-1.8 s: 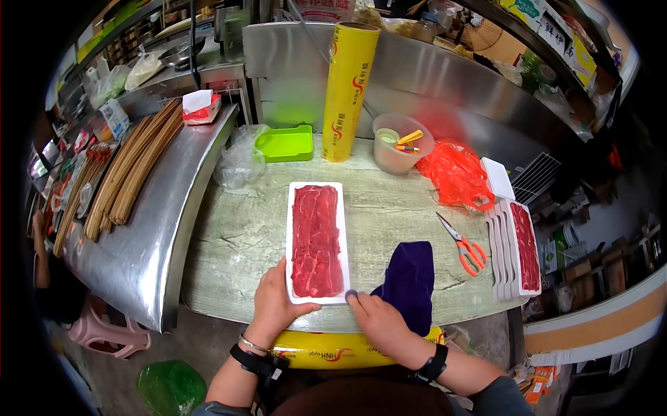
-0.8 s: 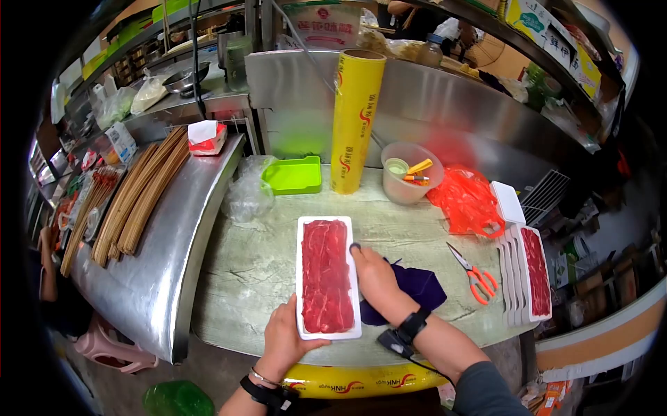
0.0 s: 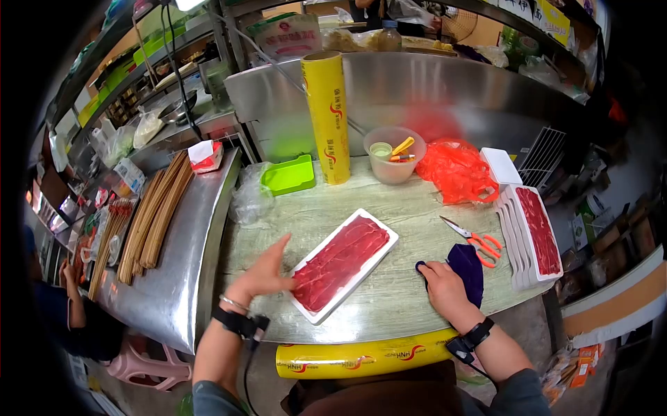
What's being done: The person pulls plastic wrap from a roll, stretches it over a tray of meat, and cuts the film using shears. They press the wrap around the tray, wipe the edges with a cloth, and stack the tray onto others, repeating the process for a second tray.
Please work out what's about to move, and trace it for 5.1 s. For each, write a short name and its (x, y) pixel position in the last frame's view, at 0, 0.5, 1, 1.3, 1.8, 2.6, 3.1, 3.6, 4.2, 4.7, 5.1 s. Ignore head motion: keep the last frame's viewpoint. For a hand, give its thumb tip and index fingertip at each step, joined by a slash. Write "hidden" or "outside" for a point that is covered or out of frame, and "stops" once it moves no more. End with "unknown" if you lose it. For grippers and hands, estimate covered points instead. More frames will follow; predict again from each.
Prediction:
white tray of sliced red meat: (341, 264) (346, 276) (346, 276) (347, 276) (345, 277) (343, 277) (341, 278) (342, 276) (342, 277) (343, 277) (338, 293)
dark purple cloth: (464, 271) (467, 269) (455, 262) (454, 265) (456, 270) (449, 264) (452, 271) (450, 265) (452, 270) (451, 266) (446, 265)
left hand: (299, 290)/(292, 236) (326, 324)/(330, 261) (336, 319)/(329, 257) (337, 316)/(328, 257) (337, 317)/(328, 258) (336, 317)/(327, 258) (336, 316)/(327, 260) (335, 315)/(328, 259) (336, 317)/(328, 259) (334, 316)/(328, 258) (325, 328)/(331, 268)
right hand: (430, 281)/(420, 267) (429, 272)/(423, 261) (393, 252)/(384, 243) (402, 264)/(391, 253) (414, 296)/(406, 282) (390, 254)/(383, 242) (413, 301)/(405, 284) (395, 261)/(386, 247) (412, 293)/(403, 275) (395, 261)/(386, 247) (399, 269)/(388, 257)

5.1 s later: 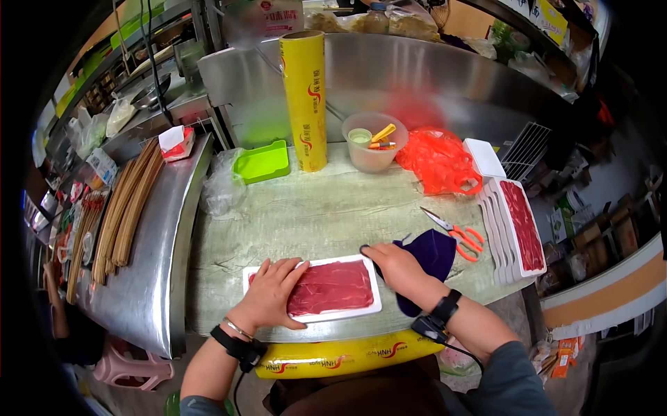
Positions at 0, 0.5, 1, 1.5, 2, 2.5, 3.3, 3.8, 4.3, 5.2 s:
white tray of sliced red meat: (315, 289) (312, 273) (311, 273) (313, 272) (313, 274) (312, 275) (306, 277) (332, 270) stops
dark purple cloth: (428, 260) (433, 267) (419, 260) (405, 256) (407, 255) (419, 259) (439, 273) (446, 257) (453, 245) (453, 245)
left hand: (302, 326)/(307, 263) (260, 286)/(242, 253) (277, 283)/(251, 253) (255, 237)/(257, 236) (255, 237)/(257, 236) (254, 237)/(258, 235) (244, 247)/(247, 245) (263, 287)/(260, 285) (233, 326)/(230, 318) (292, 322)/(284, 254)
right hand: (378, 263)/(366, 251) (391, 289)/(375, 276) (345, 252)/(330, 244) (337, 254)/(321, 242) (357, 271)/(341, 260) (388, 300)/(370, 286) (382, 318)/(377, 286) (428, 293)/(426, 285) (432, 333)/(440, 319) (419, 374)/(420, 356)

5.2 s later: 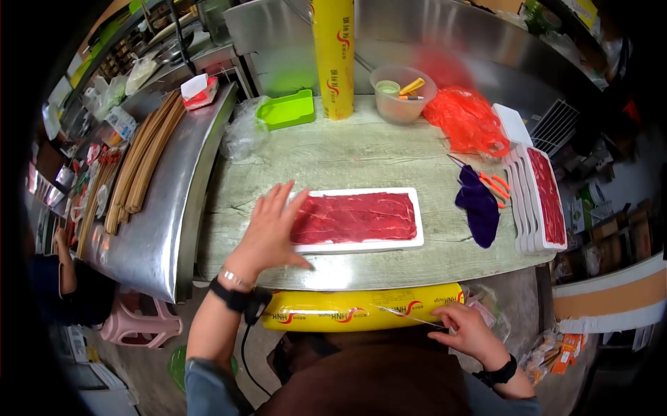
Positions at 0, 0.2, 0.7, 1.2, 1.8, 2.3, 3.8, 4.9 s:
white tray of sliced red meat: (351, 219) (354, 220) (354, 229) (354, 229) (354, 229) (354, 229) (360, 233) (367, 248)
left hand: (305, 267)/(303, 191) (311, 261)/(325, 189) (377, 325)/(381, 313) (308, 301)/(303, 296) (295, 323)/(293, 309) (294, 325)/(291, 312) (307, 299)/(303, 294) (265, 311)/(269, 306)
right hand: (432, 336)/(435, 316) (435, 336)/(436, 319) (437, 343)/(433, 337) (444, 334)/(442, 328) (442, 340)/(440, 334) (444, 337)/(441, 331) (426, 279)/(426, 275) (436, 310)/(437, 303)

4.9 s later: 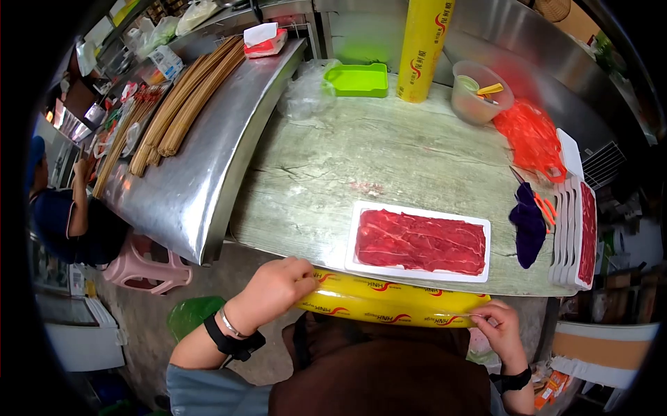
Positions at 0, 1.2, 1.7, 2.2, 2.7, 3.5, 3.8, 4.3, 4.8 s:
white tray of sliced red meat: (421, 242) (421, 242) (423, 245) (413, 260) (414, 264) (421, 272) stops
yellow roll of plastic wrap: (391, 302) (421, 304) (407, 307) stops
left hand: (305, 291)/(312, 287) (345, 201)/(320, 193) (357, 191)/(352, 202) (368, 193)/(359, 203) (360, 194)/(359, 212) (351, 193)/(349, 210) (353, 207)/(345, 215) (346, 228)/(354, 223) (347, 232)/(356, 235)
right hand: (474, 320)/(477, 314) (526, 222)/(535, 216) (489, 204)/(496, 207) (495, 225)/(499, 231) (489, 231)/(493, 236) (493, 223)/(498, 237) (497, 238)/(500, 240) (497, 253)/(492, 251) (503, 260)/(497, 258)

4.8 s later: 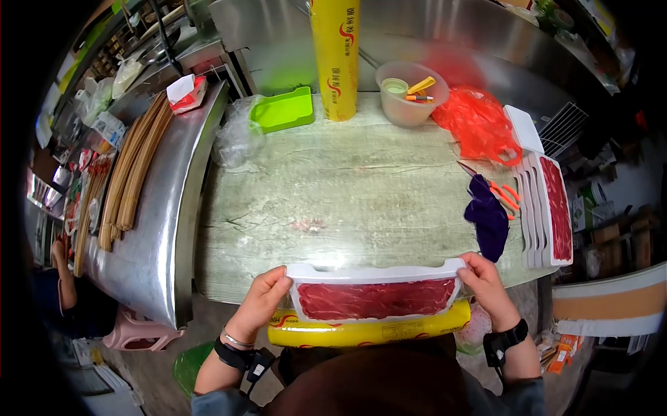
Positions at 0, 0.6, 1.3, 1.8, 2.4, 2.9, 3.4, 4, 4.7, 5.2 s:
white tray of sliced red meat: (376, 294) (379, 315) (368, 352) (362, 339) (370, 341) (363, 332) stops
left hand: (291, 277)/(301, 276) (285, 277)/(306, 288) (268, 305)/(285, 292) (317, 329)/(327, 319) (318, 332)/(330, 314) (311, 328)/(324, 310) (305, 331)/(317, 312) (302, 337)/(313, 319) (301, 334)/(313, 315) (306, 333)/(313, 319)
right hand: (459, 268)/(453, 267) (458, 265)/(446, 277) (456, 295)/(445, 312) (473, 313)/(476, 285) (491, 267)/(488, 258) (487, 273)/(470, 279) (495, 285)/(482, 290) (465, 279)/(454, 288) (482, 266)/(470, 267) (458, 268)/(454, 272)

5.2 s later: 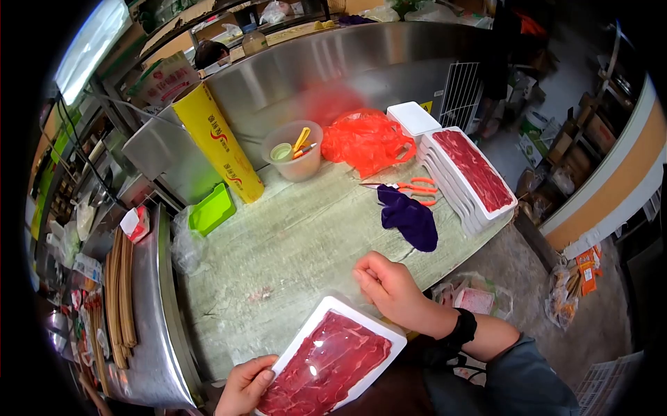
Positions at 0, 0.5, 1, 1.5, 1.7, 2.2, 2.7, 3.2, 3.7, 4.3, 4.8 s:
white tray of sliced red meat: (327, 362) (337, 365) (342, 365) (335, 362) (332, 363) (326, 382) (345, 352) (345, 355) (337, 357) (336, 354) (333, 359)
left hand: (271, 370)/(277, 360) (287, 367)/(295, 360) (290, 366)/(298, 358) (289, 361)/(295, 352) (287, 363)/(293, 352) (299, 365)/(309, 354) (238, 374)/(224, 358) (221, 355)/(226, 357) (226, 365)/(238, 369) (237, 356)/(247, 362) (218, 361)/(231, 369)
right hand: (354, 277)/(357, 281) (366, 351)/(341, 324) (356, 359)/(331, 349) (383, 337)/(352, 287) (351, 319)/(327, 282) (330, 346)/(355, 333) (360, 311)/(380, 315) (358, 317)/(377, 318) (357, 325)/(374, 325) (359, 324)/(375, 324) (354, 330)/(370, 329)

